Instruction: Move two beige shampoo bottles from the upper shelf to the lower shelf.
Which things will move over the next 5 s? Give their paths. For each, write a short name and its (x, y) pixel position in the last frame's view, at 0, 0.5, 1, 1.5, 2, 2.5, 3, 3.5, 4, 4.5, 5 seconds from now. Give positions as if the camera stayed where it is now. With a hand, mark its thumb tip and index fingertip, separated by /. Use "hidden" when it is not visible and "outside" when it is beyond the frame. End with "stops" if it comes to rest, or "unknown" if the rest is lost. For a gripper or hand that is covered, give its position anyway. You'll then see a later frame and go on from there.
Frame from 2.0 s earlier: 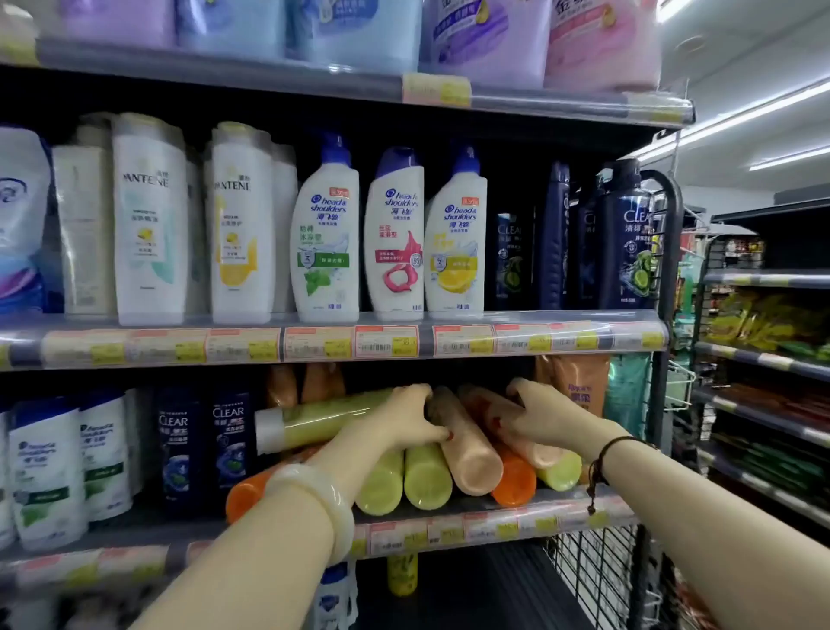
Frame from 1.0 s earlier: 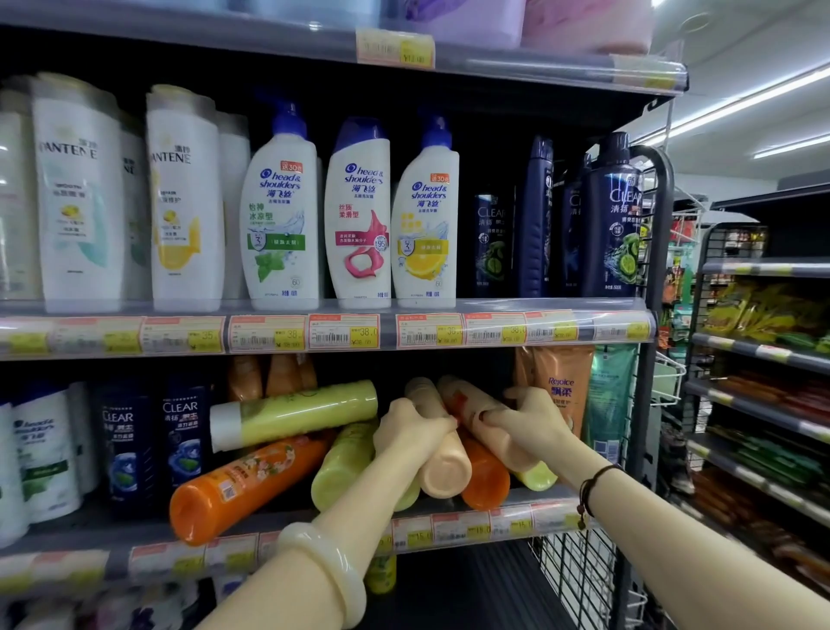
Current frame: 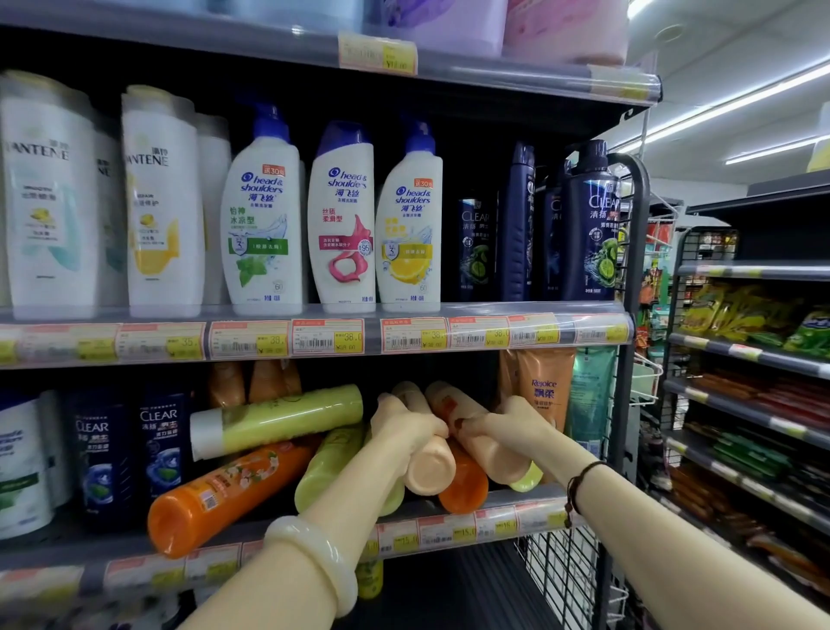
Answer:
beige shampoo bottle: (423, 442) (429, 425) (437, 426) (437, 436) (430, 464) (422, 527) (425, 607) outside (459, 626) (472, 589) (472, 566)
beige shampoo bottle: (477, 433) (476, 422) (486, 427) (488, 434) (490, 458) (488, 520) (495, 597) outside (505, 620) (507, 581) (505, 560)
left hand: (447, 430)/(389, 404) (446, 414)/(381, 390) (450, 412)/(395, 395) (455, 422)/(428, 418) (447, 446)/(437, 428) (442, 540)/(432, 467) outside/(443, 542) outside/(457, 596) outside/(452, 571) (483, 603)/(458, 544) (480, 578)/(454, 531)
right hand: (458, 422)/(487, 418) (469, 417)/(478, 423) (478, 421)/(479, 421) (473, 423)/(480, 428) (469, 462)/(465, 443) (476, 565)/(469, 475) outside/(476, 558) outside/(492, 613) outside/(493, 596) (501, 616)/(498, 562) (498, 591)/(497, 548)

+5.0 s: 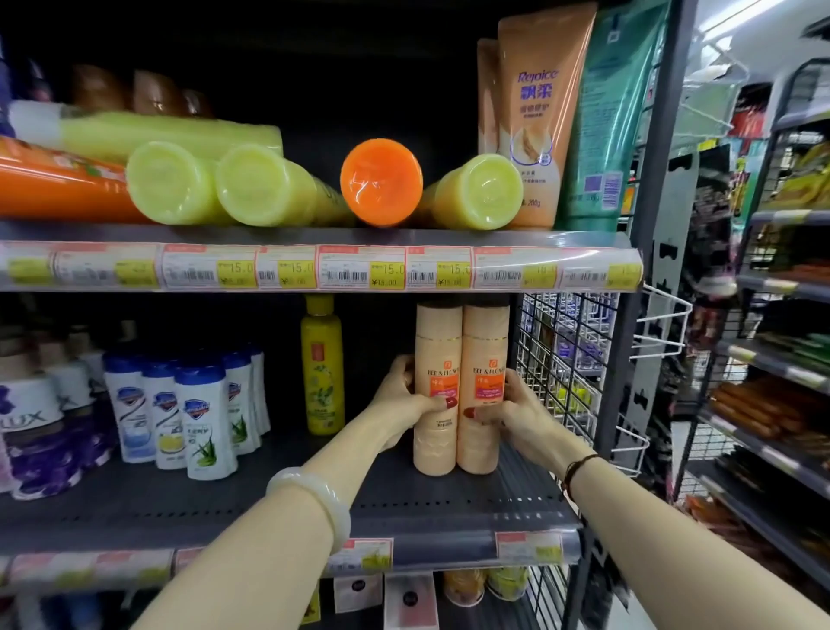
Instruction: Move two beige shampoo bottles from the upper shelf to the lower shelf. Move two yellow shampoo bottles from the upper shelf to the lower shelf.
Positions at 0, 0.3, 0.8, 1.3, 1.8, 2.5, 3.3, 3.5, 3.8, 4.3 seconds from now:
beige shampoo bottle: (437, 388) (436, 390) (401, 369) stops
beige shampoo bottle: (482, 388) (482, 390) (475, 384) (406, 329) stops
yellow shampoo bottle with white cap: (178, 184) (178, 184) (178, 184) (178, 184) (178, 184) (178, 184) (206, 188) (198, 186) (198, 183) (218, 193)
yellow shampoo bottle with white cap: (276, 188) (276, 188) (276, 188) (276, 188) (276, 188) (276, 188) (277, 182) (282, 186) (293, 197) (289, 184)
left hand: (448, 406)/(424, 361) (447, 406)/(418, 360) (393, 430)/(385, 404) (286, 409)/(297, 372) (167, 297)/(223, 286) (162, 102)/(181, 111) (232, 158)/(233, 189) (230, 156)/(224, 185) (233, 147)/(235, 172) (229, 157)/(227, 166)
right hand: (470, 423)/(477, 384) (470, 421)/(474, 388) (457, 454)/(474, 440) (328, 413)/(355, 390) (197, 309)/(251, 310) (201, 103)/(255, 122) (244, 159)/(271, 153) (236, 150)/(278, 164) (239, 135)/(311, 165) (251, 145)/(294, 180)

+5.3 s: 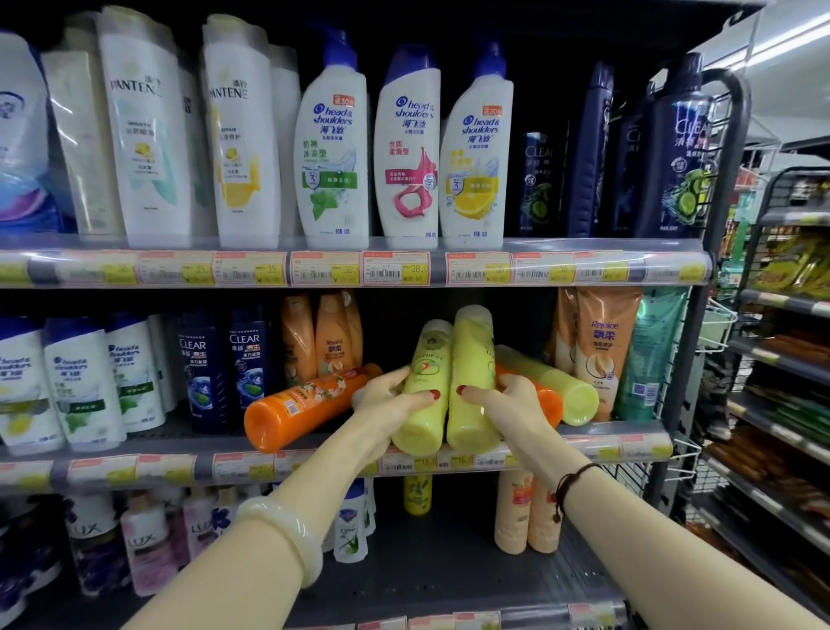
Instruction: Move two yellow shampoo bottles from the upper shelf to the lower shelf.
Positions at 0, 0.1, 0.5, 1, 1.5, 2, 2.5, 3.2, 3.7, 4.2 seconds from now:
yellow shampoo bottle with white cap: (424, 387) (423, 388) (425, 389) (422, 397) (427, 414) (436, 477) (452, 538) (451, 522) (449, 516) (450, 509)
yellow shampoo bottle with white cap: (472, 379) (471, 378) (474, 380) (473, 395) (481, 413) (493, 480) (502, 533) (493, 528) (487, 518) (486, 505)
left hand: (438, 401)/(413, 372) (439, 404)/(420, 381) (440, 416)/(426, 394) (444, 432)/(431, 390) (448, 439)/(438, 393) (461, 514)/(453, 458) (471, 580)/(463, 522) (471, 549)/(459, 513) (466, 544)/(448, 504) (462, 547)/(439, 496)
right hand: (455, 387)/(469, 381) (454, 390)/(473, 380) (457, 405)/(470, 381) (454, 422)/(464, 390) (460, 453)/(468, 398) (469, 525)/(476, 457) (485, 581)/(494, 517) (478, 565)/(487, 522) (476, 561)/(484, 513) (484, 558)/(486, 522)

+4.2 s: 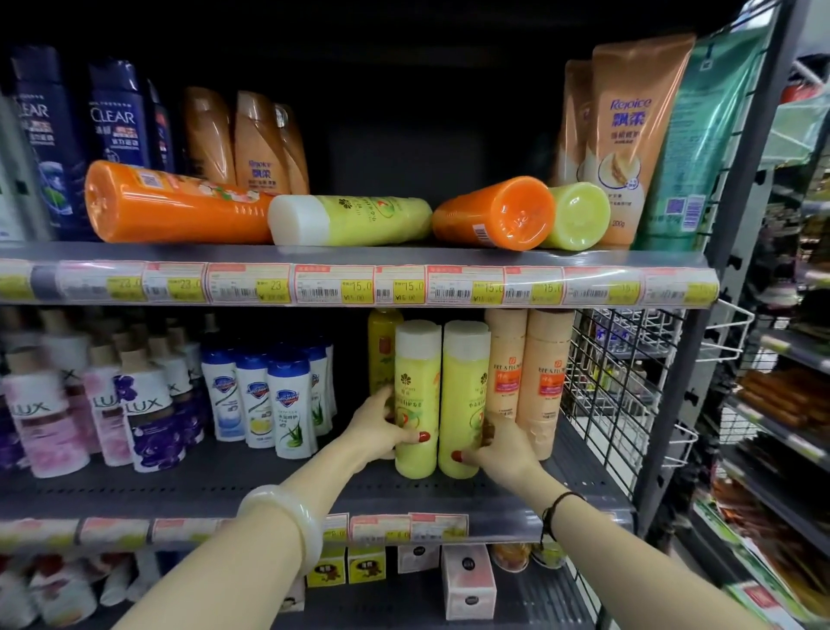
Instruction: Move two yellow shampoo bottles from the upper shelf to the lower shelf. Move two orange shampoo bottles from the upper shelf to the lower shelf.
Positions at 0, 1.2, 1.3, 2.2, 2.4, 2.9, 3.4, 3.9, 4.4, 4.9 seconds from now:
yellow shampoo bottle with white cap: (416, 399) (419, 396) (419, 396) (390, 377) stops
yellow shampoo bottle with white cap: (463, 399) (465, 398) (464, 397) (447, 388) stops
orange shampoo bottle: (184, 207) (184, 207) (184, 207) (184, 207) (184, 207) (184, 207) (201, 209) (212, 212) (246, 201) (253, 189)
orange shampoo bottle: (495, 216) (495, 216) (495, 216) (495, 216) (495, 216) (495, 216) (482, 216) (486, 220) (476, 229) (471, 210)
left hand: (426, 439)/(405, 387) (419, 439)/(399, 399) (412, 443)/(395, 401) (367, 373)/(374, 348) (384, 289)/(390, 280) (323, 168)/(321, 164) (227, 206)/(213, 184) (250, 204)/(230, 198) (278, 195)/(258, 189) (285, 190)/(263, 192)
right hand: (454, 455)/(462, 418) (458, 448)/(482, 433) (461, 446)/(485, 437) (417, 372)/(447, 360) (428, 279)/(443, 272) (442, 162)/(463, 167) (439, 188)/(461, 162) (444, 201)/(465, 168) (441, 203)/(476, 205) (447, 195)/(483, 207)

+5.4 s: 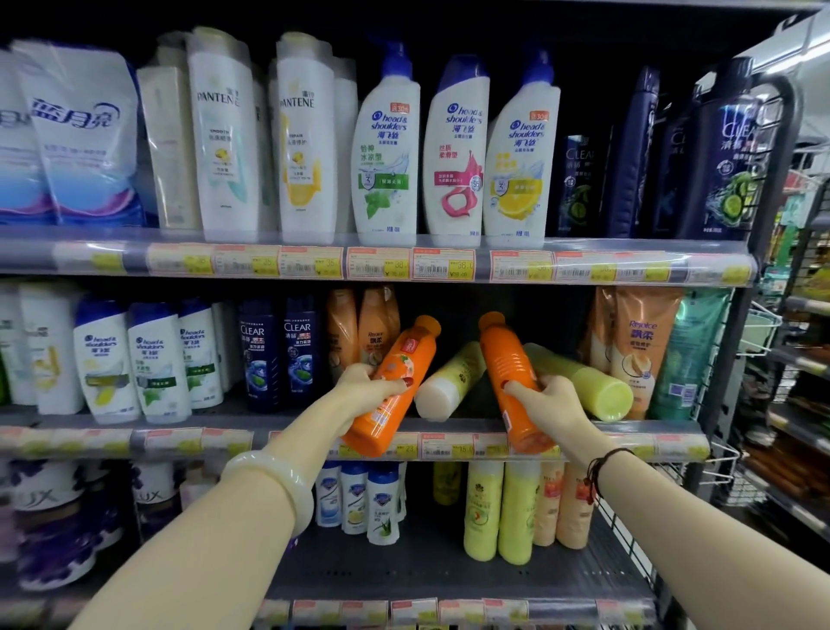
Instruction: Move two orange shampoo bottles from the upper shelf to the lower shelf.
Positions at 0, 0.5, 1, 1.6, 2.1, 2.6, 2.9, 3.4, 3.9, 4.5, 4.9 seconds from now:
orange shampoo bottle: (394, 386) (406, 386) (430, 427) (409, 502) (408, 537) (409, 526) (406, 515) stops
orange shampoo bottle: (515, 383) (509, 386) (492, 410) (465, 487) (456, 519) (448, 517) (443, 512) (443, 506) (443, 507) stops
left hand: (409, 386)/(384, 376) (423, 389)/(400, 378) (442, 450)/(427, 408) (418, 534)/(416, 465) (416, 567)/(410, 504) (419, 547)/(405, 496) (416, 532)/(400, 493) (416, 525)/(398, 487) (418, 525)/(397, 490) (408, 561)/(399, 542) (435, 525)/(434, 510)
right hand: (501, 384)/(516, 386) (496, 394)/(512, 384) (477, 443)/(488, 395) (456, 532)/(454, 455) (447, 566)/(454, 496) (438, 554)/(455, 499) (434, 540)/(447, 497) (433, 532)/(451, 495) (434, 531)/(446, 507) (456, 553)/(469, 552) (480, 522)/(480, 508)

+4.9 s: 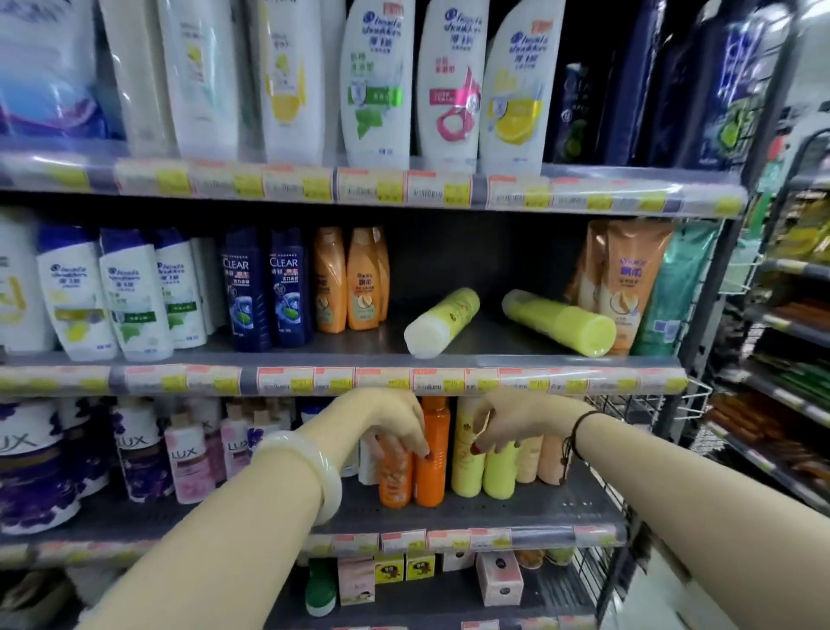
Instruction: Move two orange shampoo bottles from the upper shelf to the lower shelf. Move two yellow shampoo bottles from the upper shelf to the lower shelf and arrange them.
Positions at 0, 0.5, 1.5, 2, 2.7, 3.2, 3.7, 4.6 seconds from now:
yellow shampoo bottle with white cap: (442, 322) (442, 322) (443, 324) (444, 325) (446, 319) (454, 303) (459, 308) (481, 344)
yellow shampoo bottle with white cap: (560, 322) (560, 322) (559, 322) (550, 326) (536, 316) (531, 314) (527, 315) (532, 341)
left hand: (427, 453)/(425, 442) (462, 325)/(458, 318) (464, 323)/(454, 296) (464, 322)/(455, 296) (468, 312)/(450, 287) (469, 292)/(425, 276) (477, 311)/(465, 308) (495, 352)/(478, 317)
right hand: (470, 449)/(470, 439) (518, 342)/(519, 339) (547, 317)/(564, 299) (532, 315)/(553, 305) (522, 312)/(537, 303) (522, 314)/(532, 316) (517, 311)/(525, 317) (519, 358)/(516, 324)

